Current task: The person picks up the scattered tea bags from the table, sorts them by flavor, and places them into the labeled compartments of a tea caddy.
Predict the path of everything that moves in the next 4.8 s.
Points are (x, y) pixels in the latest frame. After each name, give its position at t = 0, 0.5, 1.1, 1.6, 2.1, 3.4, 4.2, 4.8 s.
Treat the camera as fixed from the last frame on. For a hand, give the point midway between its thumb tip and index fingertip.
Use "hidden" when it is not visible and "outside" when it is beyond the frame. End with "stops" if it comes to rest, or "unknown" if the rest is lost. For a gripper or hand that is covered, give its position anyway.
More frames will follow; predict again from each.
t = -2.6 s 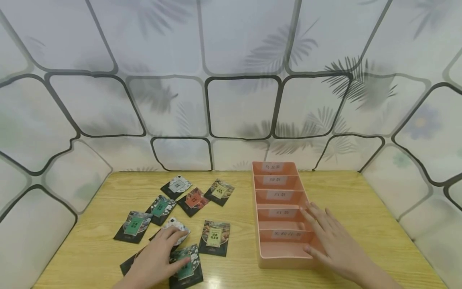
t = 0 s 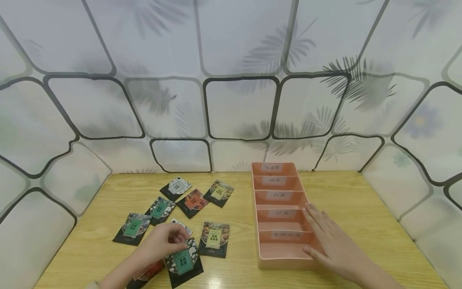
dark green jasmine tea bag: (183, 262) (191, 231) (234, 213) (269, 221) (281, 228) (274, 241) stops
left hand: (190, 244) (197, 219) (239, 202) (275, 210) (289, 216) (280, 221) (232, 191) (192, 182)

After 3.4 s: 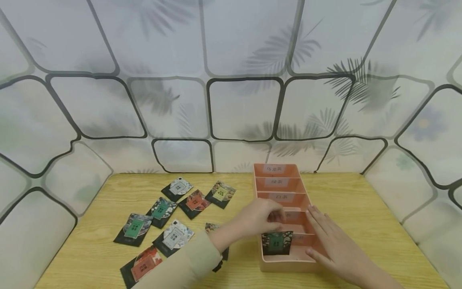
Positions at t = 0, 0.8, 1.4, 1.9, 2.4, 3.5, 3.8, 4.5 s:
left hand: (283, 223) (234, 192) (194, 183) (175, 186) (165, 191) (159, 199) (162, 201) (163, 202)

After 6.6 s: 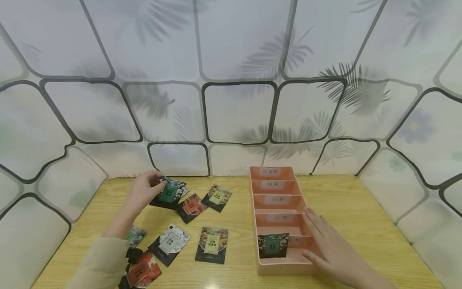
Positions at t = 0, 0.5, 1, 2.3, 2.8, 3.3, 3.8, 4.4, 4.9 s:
dark green jasmine tea bag: (168, 193) (198, 194) (234, 197) (288, 235) (282, 242) (280, 245) (280, 246) (274, 248) (273, 249)
left hand: (167, 182) (195, 184) (231, 187) (281, 221) (280, 230) (276, 235) (277, 236) (278, 234) (266, 217)

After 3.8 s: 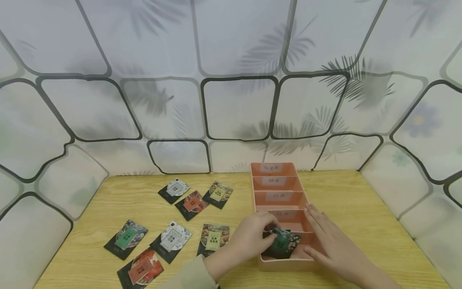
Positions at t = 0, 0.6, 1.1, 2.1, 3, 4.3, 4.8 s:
left hand: (278, 233) (279, 232) (267, 214) (213, 179) (194, 182) (193, 192) (195, 194)

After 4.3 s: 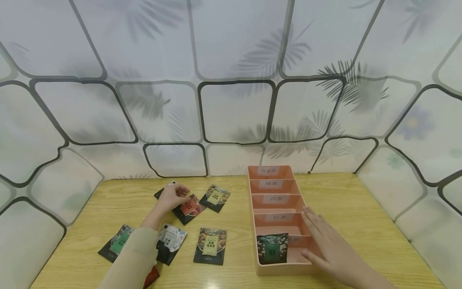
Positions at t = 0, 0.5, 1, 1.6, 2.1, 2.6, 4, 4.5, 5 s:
red and black tea bag: (188, 208) (188, 210) (189, 210) (189, 209) (188, 209) (186, 204) (197, 188) (223, 186) (246, 189)
left hand: (190, 196) (192, 198) (194, 198) (195, 200) (194, 203) (190, 198) (196, 178) (218, 175) (240, 178)

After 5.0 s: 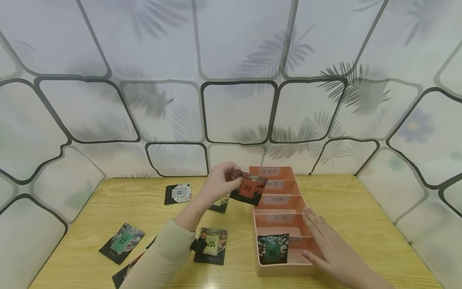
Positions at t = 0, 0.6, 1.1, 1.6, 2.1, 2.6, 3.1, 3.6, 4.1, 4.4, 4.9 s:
red and black tea bag: (248, 189) (269, 197) (273, 208) (272, 213) (270, 219) stops
left hand: (242, 178) (261, 188) (265, 199) (264, 205) (264, 211) (264, 211) (264, 211) (262, 205) (248, 201) (234, 201) (202, 203)

